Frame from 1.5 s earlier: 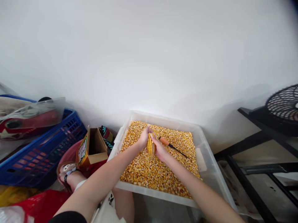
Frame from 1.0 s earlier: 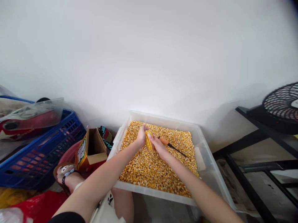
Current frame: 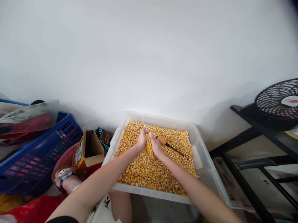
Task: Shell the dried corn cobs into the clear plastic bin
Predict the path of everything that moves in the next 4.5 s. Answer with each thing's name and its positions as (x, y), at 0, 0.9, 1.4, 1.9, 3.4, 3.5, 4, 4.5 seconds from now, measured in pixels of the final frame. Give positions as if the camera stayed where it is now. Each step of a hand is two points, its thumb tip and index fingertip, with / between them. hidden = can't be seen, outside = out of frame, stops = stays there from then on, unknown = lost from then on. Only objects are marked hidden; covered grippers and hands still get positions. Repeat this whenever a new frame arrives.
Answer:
yellow dried corn cob: (149, 145) (150, 146) (148, 143) (146, 140) (156, 140) stops
left hand: (145, 127)/(150, 134) (146, 126)/(152, 133) (142, 124)/(146, 131) (141, 122)/(143, 129) (160, 139)/(157, 139) stops
right hand: (150, 135)/(145, 133) (150, 134)/(146, 134) (149, 134)/(144, 136) (147, 136)/(143, 136) (158, 132)/(157, 135) (158, 133)/(158, 136) (158, 133)/(158, 134) (160, 131)/(160, 134)

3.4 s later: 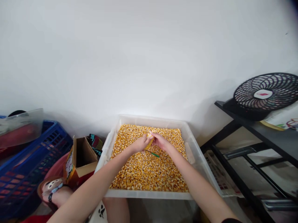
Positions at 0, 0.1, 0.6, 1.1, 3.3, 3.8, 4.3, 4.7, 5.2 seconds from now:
yellow dried corn cob: (149, 141) (150, 141) (150, 141) (151, 140) (155, 137) (157, 137) (158, 137) (151, 137) (151, 138)
left hand: (152, 140)/(150, 140) (153, 141)/(150, 141) (152, 141)/(149, 140) (152, 139)/(149, 142) (158, 140)/(158, 140) (156, 137)/(158, 141) (158, 139)/(157, 141) (150, 133)/(150, 137) (150, 135)/(149, 139)
right hand: (151, 134)/(150, 136) (151, 134)/(150, 137) (150, 134)/(151, 136) (152, 132)/(152, 135) (157, 130)/(159, 129) unknown

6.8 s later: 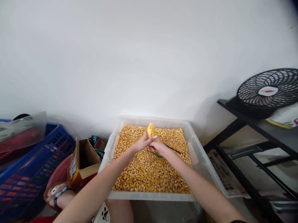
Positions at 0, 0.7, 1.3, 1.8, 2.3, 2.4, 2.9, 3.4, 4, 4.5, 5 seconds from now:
yellow dried corn cob: (151, 133) (148, 133) (149, 133) (148, 137) (147, 137) (147, 137) (147, 138) (151, 140) (152, 137) (152, 138) (149, 138)
left hand: (155, 138)/(152, 137) (153, 135)/(150, 135) (153, 134)/(151, 135) (148, 129)/(149, 131) (146, 127)/(150, 131) (146, 127)/(149, 131) (146, 125)/(151, 130) (153, 131)/(153, 130) (156, 134)/(156, 131) (151, 130)/(154, 132) (144, 126)/(152, 130)
right hand: (148, 145)/(149, 144) (145, 145)/(147, 144) (146, 146)/(152, 148) (146, 149)/(152, 150) (144, 150)/(150, 149) (145, 150)/(150, 150) (144, 149)/(145, 144) (145, 157)/(147, 156) (147, 152)/(148, 149) (146, 151)/(147, 148) (147, 152)/(149, 150)

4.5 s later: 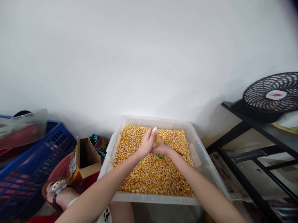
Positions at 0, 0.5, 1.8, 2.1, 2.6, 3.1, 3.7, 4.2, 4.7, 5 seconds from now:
yellow dried corn cob: (156, 139) (152, 138) (150, 136) (150, 136) (150, 138) (150, 137) stops
left hand: (156, 131)/(158, 133) (148, 126)/(155, 130) (148, 125)/(152, 130) (147, 126)/(152, 130) (147, 125)/(151, 131) (152, 127)/(152, 130) (155, 131)/(154, 130) (152, 129)/(152, 131) (157, 134)/(156, 132) (157, 135)/(153, 134)
right hand: (149, 152)/(150, 148) (150, 153)/(152, 150) (146, 147)/(145, 145) (145, 148)/(145, 147) (146, 150)/(146, 147) (146, 148)/(145, 146) (148, 148)/(151, 148) (147, 148)/(150, 147) (150, 148)/(153, 147) (148, 149)/(149, 146)

